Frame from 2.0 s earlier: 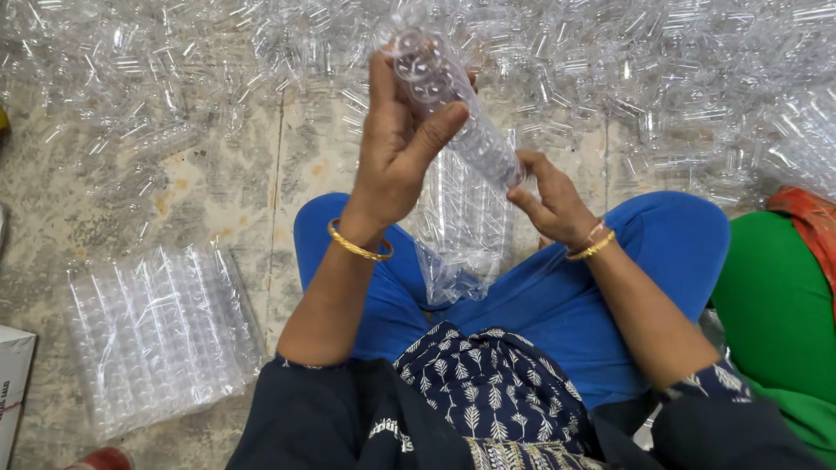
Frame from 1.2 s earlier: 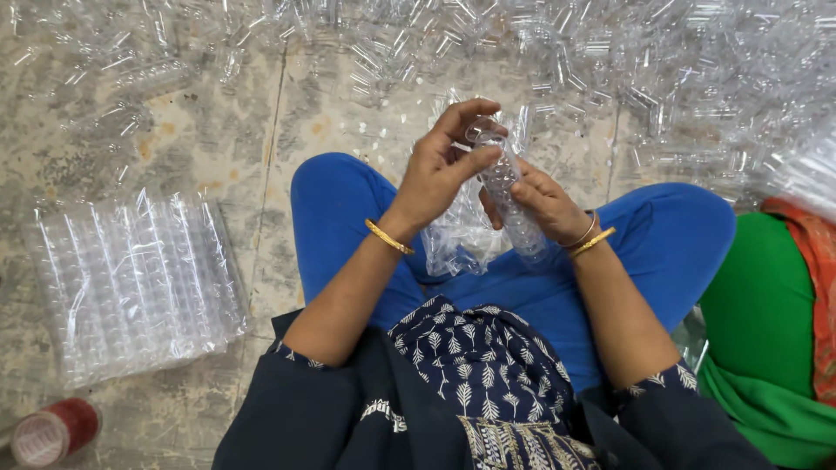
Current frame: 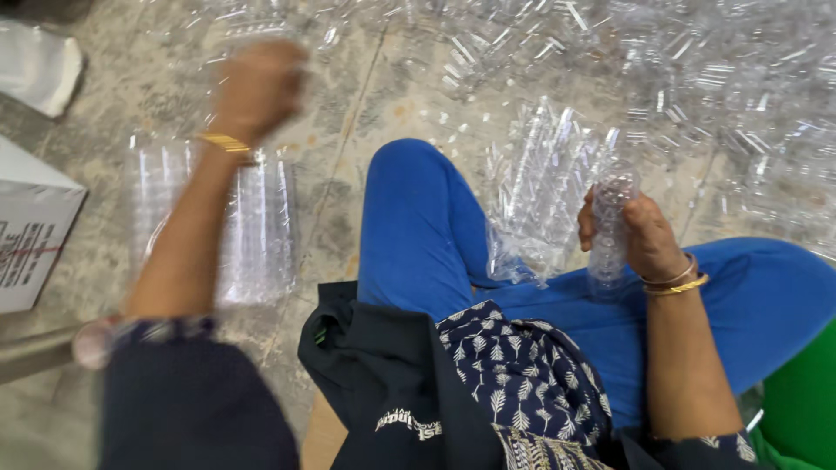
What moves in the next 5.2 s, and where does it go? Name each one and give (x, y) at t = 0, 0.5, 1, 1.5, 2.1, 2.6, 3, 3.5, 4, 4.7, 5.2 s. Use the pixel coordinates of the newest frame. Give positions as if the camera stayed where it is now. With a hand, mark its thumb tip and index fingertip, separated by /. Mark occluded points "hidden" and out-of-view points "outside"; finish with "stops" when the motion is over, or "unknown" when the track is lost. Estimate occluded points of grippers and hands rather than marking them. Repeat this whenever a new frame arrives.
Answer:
stack of clear plastic cups: (610, 232) (606, 232) (563, 208) (529, 237) (471, 268) (426, 248) (443, 228) hidden hidden hidden hidden
clear plastic bag filled with cup stacks: (549, 189) (549, 189) (549, 189) (549, 189) (547, 206) (518, 222) (482, 242) (466, 248) (477, 230) (557, 187) (623, 153)
left hand: (296, 70)/(294, 54) (464, 95)/(467, 79) (563, 191)/(566, 132) (479, 281)/(490, 236) (416, 304)/(416, 257) (387, 310)/(377, 268) (433, 266)/(405, 235) (405, 240)/(397, 239) (390, 240)/(380, 228) (483, 103)/(493, 100) (538, 61)/(537, 54)
right hand: (633, 207)/(591, 200) (625, 207)/(584, 201) (562, 262)/(573, 231) (569, 256)/(578, 268) (551, 189)/(553, 181) (442, 254)/(427, 239) (371, 311)/(358, 297) (483, 263)/(533, 224) (406, 334)/(436, 256) (634, 229)/(619, 222) (816, 165)/outside

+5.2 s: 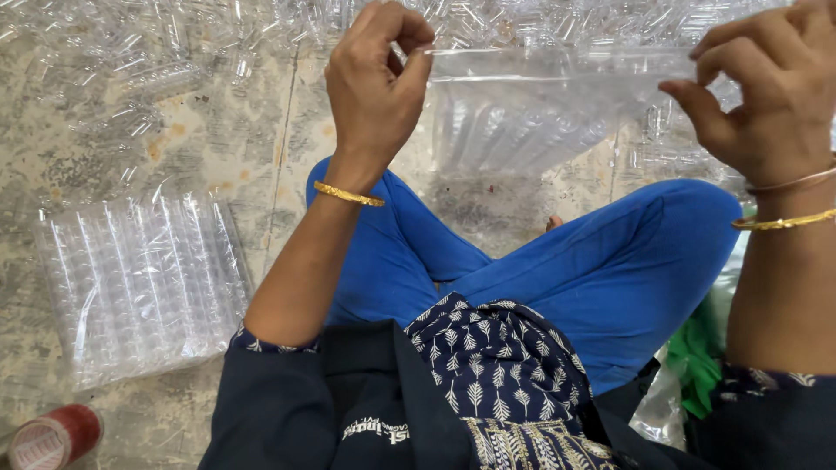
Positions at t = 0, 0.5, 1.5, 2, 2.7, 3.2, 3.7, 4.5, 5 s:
clear plastic bag filled with cup stacks: (529, 115) (540, 119) (523, 140) (125, 206) (139, 252) (111, 276) stops
left hand: (425, 41)/(421, 34) (493, 62)/(490, 74) (556, 122)/(573, 77) (27, 288)/(37, 247) (93, 333)/(92, 332) (128, 356)/(57, 401) (337, 274)/(341, 267) (363, 273)/(366, 270) (360, 282)/(361, 282)
right hand: (690, 89)/(722, 95) (647, 80)/(641, 95) (596, 113)/(599, 124) (617, 73)/(612, 82) (605, 97)/(611, 95) (621, 172)/(629, 158) (737, 268)/(731, 250) outside/(831, 215) unknown

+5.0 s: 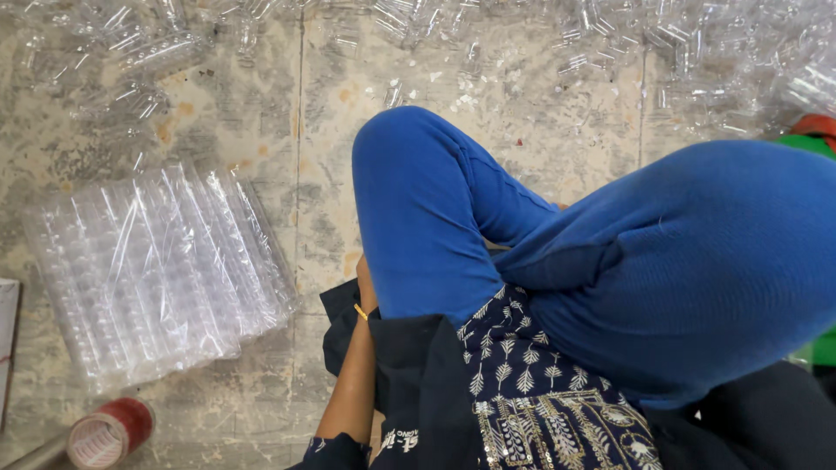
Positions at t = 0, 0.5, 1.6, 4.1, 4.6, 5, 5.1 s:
heap of loose clear plastic cups: (614, 23) (614, 23) (614, 23) (527, 10) (518, 49) (544, 16) (544, 16)
left hand: (387, 248)/(387, 248) (358, 227)/(365, 226) (441, 160)/(428, 145) outside (437, 6)/outside (468, 51)/(456, 24) (479, 64)/(468, 36)

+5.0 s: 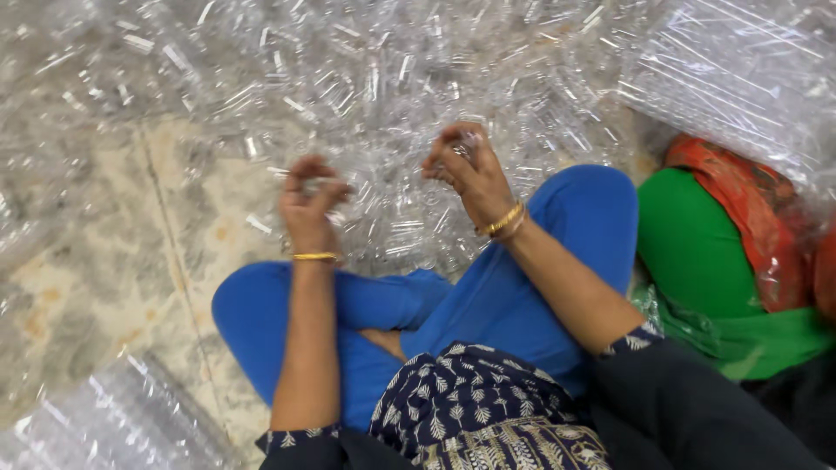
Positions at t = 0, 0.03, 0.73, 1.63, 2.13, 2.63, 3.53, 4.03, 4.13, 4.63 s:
stack of clear plastic cups: (464, 146) (462, 155) (410, 178) (407, 203) (536, 103) (456, 171) (436, 150) (476, 114) (473, 114) (490, 111)
left hand: (338, 182)/(318, 158) (354, 191)/(334, 166) (304, 184)/(298, 171) (388, 209)/(386, 199) (452, 159)/(453, 129) (421, 181)/(450, 150) (444, 168)/(436, 127) (396, 149)/(369, 112) (400, 157)/(389, 111) (392, 169)/(371, 141)
right hand: (437, 156)/(441, 137) (439, 163)/(445, 140) (404, 181)/(392, 148) (414, 222)/(411, 182) (534, 103)/(532, 86) (451, 195)/(449, 154) (453, 152)/(433, 143) (487, 110)/(466, 105) (483, 114)/(462, 110) (518, 96)/(469, 98)

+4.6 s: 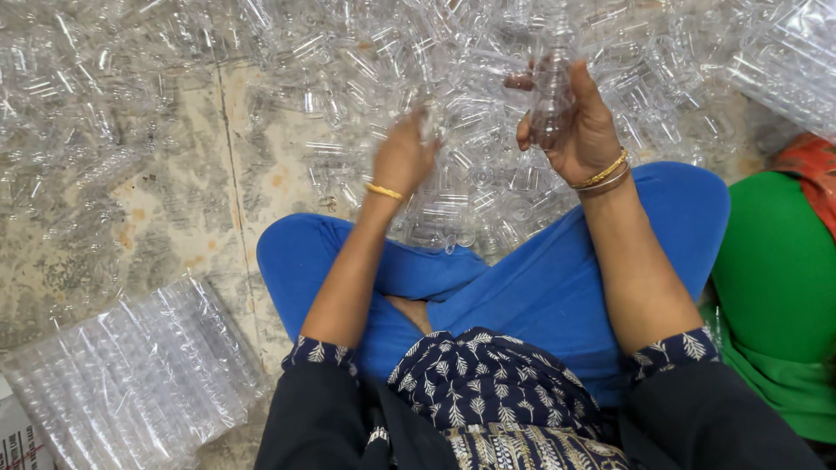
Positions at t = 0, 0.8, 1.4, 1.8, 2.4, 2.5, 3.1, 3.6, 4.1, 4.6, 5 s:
stack of clear plastic cups: (554, 81) (519, 124) (399, 191) (496, 191) (483, 154) (482, 157) (430, 218) (278, 261) (325, 250) (444, 205) (517, 205)
clear plastic bag: hidden hidden hidden hidden hidden hidden (604, 311) (595, 289) (572, 256) (498, 304) (504, 324)
left hand: (443, 137)/(425, 105) (405, 113)/(418, 78) (312, 191)/(292, 133) (431, 266)/(421, 216) (422, 230)/(398, 203) (423, 231)/(396, 204) (459, 318)/(441, 274) (412, 313)/(393, 294) (431, 315)/(413, 286) (474, 304)/(450, 271) (474, 303)/(447, 269)
right hand: (588, 65)/(533, 64) (547, 97)/(490, 117) (465, 221)/(460, 197) (483, 209)/(471, 216) (664, 325)/(676, 318) (674, 321)/(680, 313) (459, 317)/(449, 315) (518, 248)/(532, 209) (580, 261)/(613, 266) (502, 328)/(521, 277) (543, 303)/(556, 279)

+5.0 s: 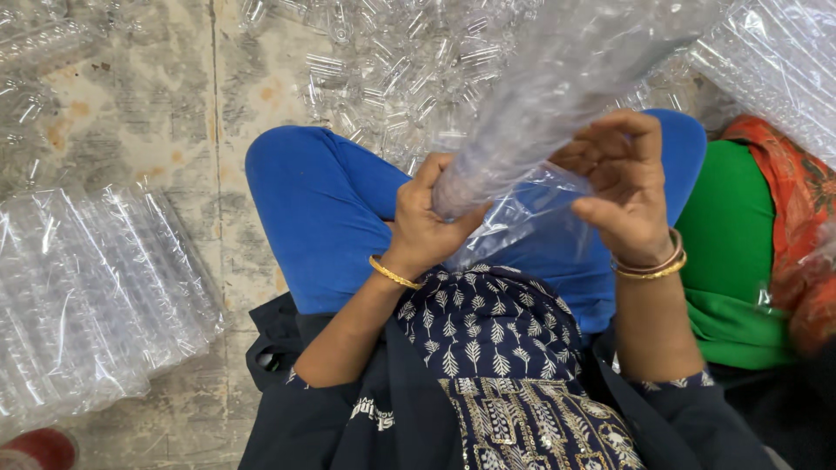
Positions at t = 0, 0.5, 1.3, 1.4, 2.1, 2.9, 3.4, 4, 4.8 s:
stack of clear plastic cups: (549, 98) (559, 95) (580, 165) (581, 120) (228, 129) (473, 173) (500, 143) (421, 107) (466, 172)
clear plastic bag: (522, 215) (517, 220) (493, 183) (493, 185) (500, 169) (547, 128) (541, 125) (462, 103) (429, 234)
left hand: (490, 202)/(470, 164) (479, 193)/(455, 153) (469, 195)/(449, 154) (462, 184)/(435, 148) (424, 194)/(407, 187) (415, 238)/(398, 201) (421, 239)/(423, 199) (393, 207)/(374, 188) (466, 272)/(460, 239)
right hand: (566, 188)/(582, 164) (595, 140)/(587, 143) (601, 149)/(603, 165) (609, 144)/(613, 169) (593, 131)/(614, 135) (564, 175)/(530, 106) (488, 220)/(433, 168) (522, 192)/(494, 128) (424, 361)/(363, 349)

